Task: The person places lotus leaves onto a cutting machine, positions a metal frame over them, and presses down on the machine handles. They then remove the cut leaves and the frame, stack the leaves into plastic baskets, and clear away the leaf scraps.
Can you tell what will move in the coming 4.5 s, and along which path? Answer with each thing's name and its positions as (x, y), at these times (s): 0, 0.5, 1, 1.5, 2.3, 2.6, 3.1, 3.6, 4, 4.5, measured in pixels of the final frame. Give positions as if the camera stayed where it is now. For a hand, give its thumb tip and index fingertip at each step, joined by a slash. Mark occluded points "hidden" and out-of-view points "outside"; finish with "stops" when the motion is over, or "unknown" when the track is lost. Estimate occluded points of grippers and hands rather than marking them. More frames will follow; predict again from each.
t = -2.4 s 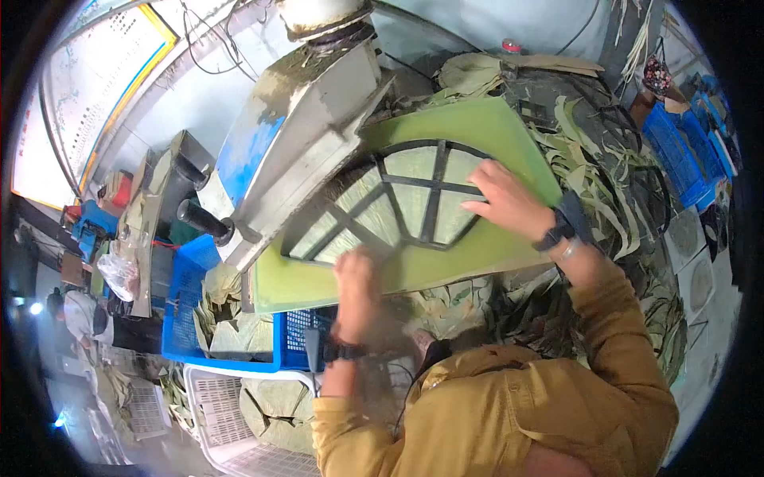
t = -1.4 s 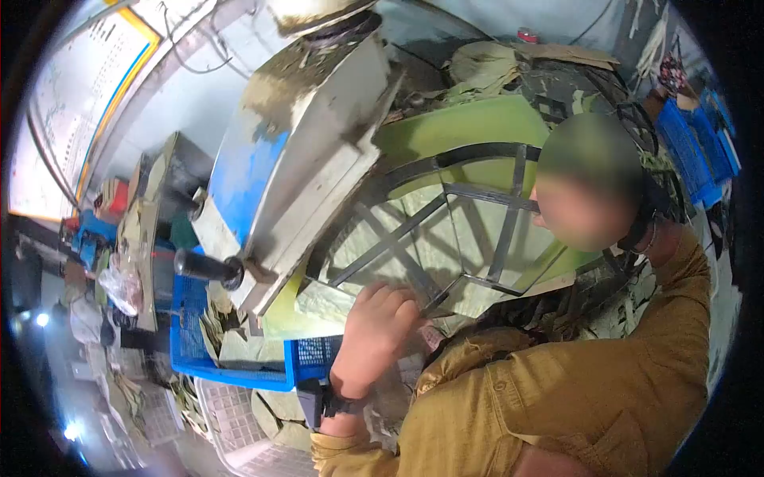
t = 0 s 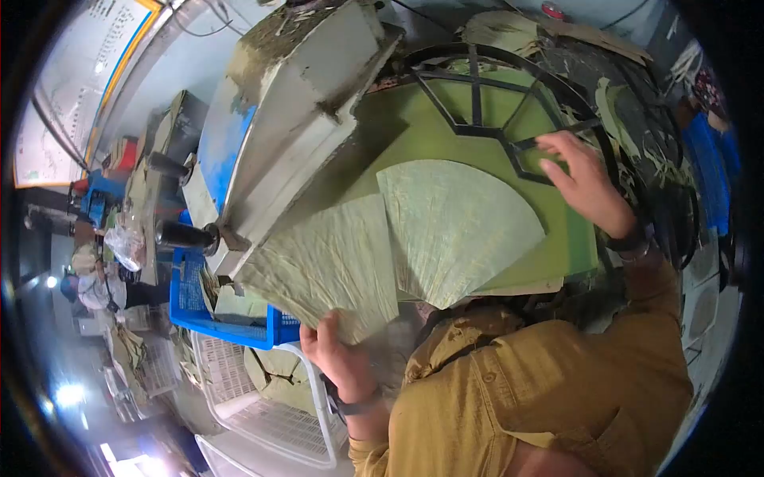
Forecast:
fan-shaped cut leaf stack: (328, 265) (455, 229) (417, 311) outside outside outside hidden hidden hidden hidden
fan-shaped cut leaf stack: (454, 229) (464, 234) (414, 324) outside outside outside hidden hidden hidden hidden
left hand: (333, 316)/(322, 304) (456, 298)/(425, 289) (382, 367)/(377, 345) outside outside outside outside outside outside outside
right hand: (546, 162)/(544, 139) (480, 206)/(472, 161) (454, 281)/(444, 241) outside outside outside outside outside outside outside

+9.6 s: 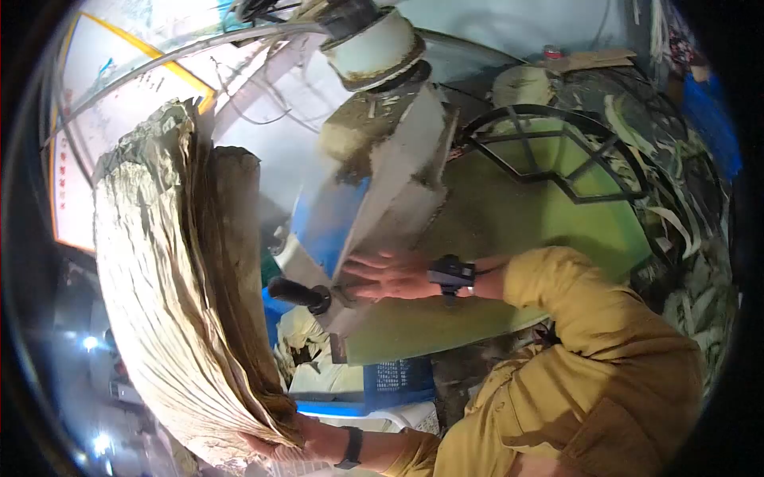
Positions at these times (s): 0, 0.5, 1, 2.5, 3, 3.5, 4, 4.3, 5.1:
black fan-shaped metal cutting frame: (555, 151) (548, 151) (542, 150) (478, 253) (494, 247) (485, 239) (486, 241) (478, 240) (478, 240)
blue and white swinging press head: (358, 209) (360, 195) (362, 182) (362, 182) (362, 182) (362, 182) (362, 182) (353, 184) (391, 225)
stack of tan dried lotus leaves: (191, 286) (403, 222) (480, 297) (493, 266) stops
left hand: (247, 434)/(232, 422) (383, 380)/(333, 367) (468, 356)/(451, 342) (427, 346)/(409, 337) (422, 308)/(394, 280) (416, 302)/(383, 284) (413, 318)/(386, 277) (248, 231)/(238, 235) (300, 313)/(288, 304)
right hand: (378, 302)/(356, 289) (552, 157)/(548, 145) (573, 141)/(570, 129) (501, 230)/(488, 214) (600, 237)/(586, 209) (599, 235)/(600, 226) (601, 234)/(589, 205) (605, 239)/(601, 209) (587, 303)/(585, 283)

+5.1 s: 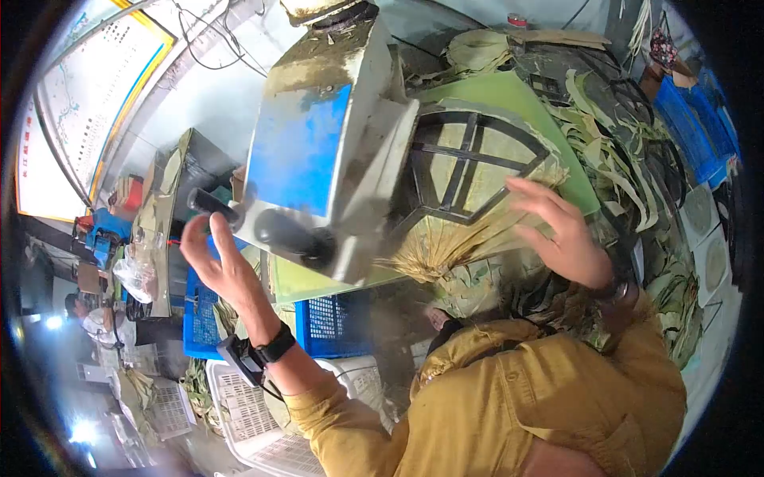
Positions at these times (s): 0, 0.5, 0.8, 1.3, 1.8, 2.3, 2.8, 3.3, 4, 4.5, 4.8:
blue and white swinging press head: (322, 155) (394, 137) (412, 146) (422, 154) (331, 164) (289, 134) (300, 114) (303, 100) stops
lotus leaf edge scraps: hidden hidden hidden hidden hidden hidden (354, 219) (431, 243) (486, 203) (642, 298) (685, 304)
left hand: (212, 220)/(205, 216) (277, 205)/(298, 204) (302, 219)/(318, 209) (319, 227)/(329, 218) (195, 186)/(208, 193) (196, 184)/(189, 170) (195, 141)/(188, 134) (203, 183)/(203, 180) (469, 246)/(472, 240) (628, 275)/(621, 271) (678, 308)/(683, 302)
right hand: (521, 229)/(516, 205) (504, 132)/(475, 139) (506, 144)/(488, 153) (502, 162)/(489, 167) (404, 182)/(388, 159) (400, 132)/(401, 107) (424, 211)/(410, 188) (478, 286)/(450, 244) (413, 267)/(418, 239) (640, 335)/(629, 329) (705, 329)/(706, 316)

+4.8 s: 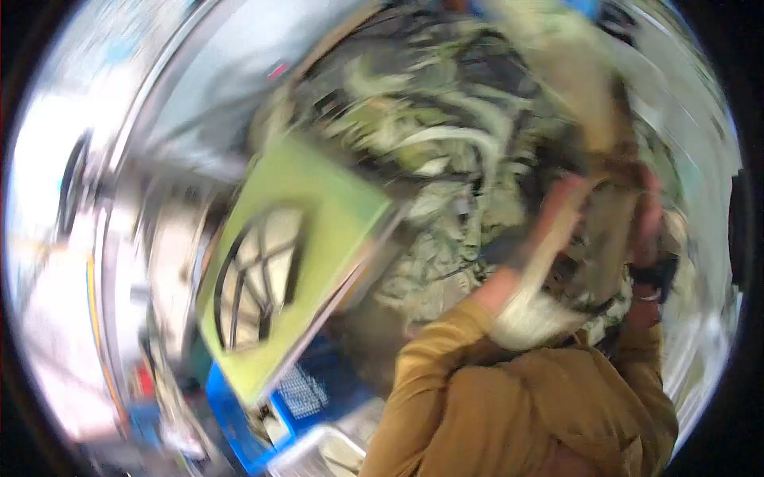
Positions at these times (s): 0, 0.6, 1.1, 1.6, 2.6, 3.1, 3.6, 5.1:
black fan-shaped metal cutting frame: (257, 280) (257, 280) (268, 310) (241, 309) (276, 175) (267, 185) (267, 185) hidden
tan fan-shaped cut leaf stack: (242, 310) (242, 310) (242, 310) (242, 310) (243, 342) (300, 279) (319, 280) outside
fan-shaped cut leaf stack: (275, 248) (275, 248) (275, 248) (275, 248) (275, 248) (311, 275) (320, 278) outside
left hand: (568, 209)/(577, 194) (273, 363)/(255, 357) (262, 367)/(257, 362) (229, 370)/(215, 362) (236, 363)/(239, 369) (292, 323)/(279, 324) (283, 363)/(283, 353) outside
right hand: (644, 188)/(634, 171) (291, 264)/(281, 248) (287, 284)/(270, 274) (252, 281)/(254, 269) (302, 182)/(300, 163) (286, 260)/(269, 233) (309, 278)/(286, 261) outside

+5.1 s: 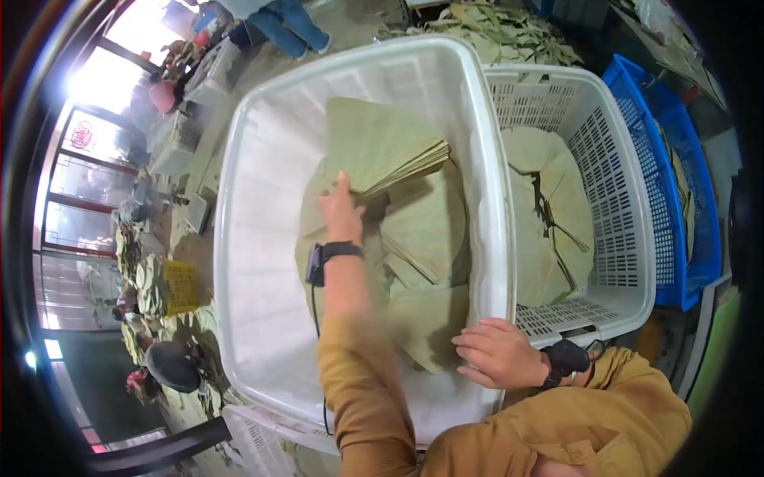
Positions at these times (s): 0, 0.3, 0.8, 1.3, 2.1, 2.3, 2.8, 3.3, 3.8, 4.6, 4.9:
tan fan-shaped cut leaf stack: (380, 145) (354, 175) (354, 175) hidden hidden hidden hidden hidden hidden hidden hidden
fan-shaped cut leaf stack: (384, 154) (358, 180) (358, 180) hidden hidden hidden hidden hidden hidden hidden hidden
stack of pale green lotus leaves: hidden hidden (347, 438) (347, 438) (355, 475) (355, 465) (319, 474) (314, 464) hidden hidden (683, 372)
left hand: (342, 178)/(329, 185) (314, 192)/(309, 185) outside outside outside outside outside outside unknown
right hand: (466, 368)/(467, 352) (465, 363)/(463, 354) (472, 341)/(470, 335) outside outside outside outside outside unknown

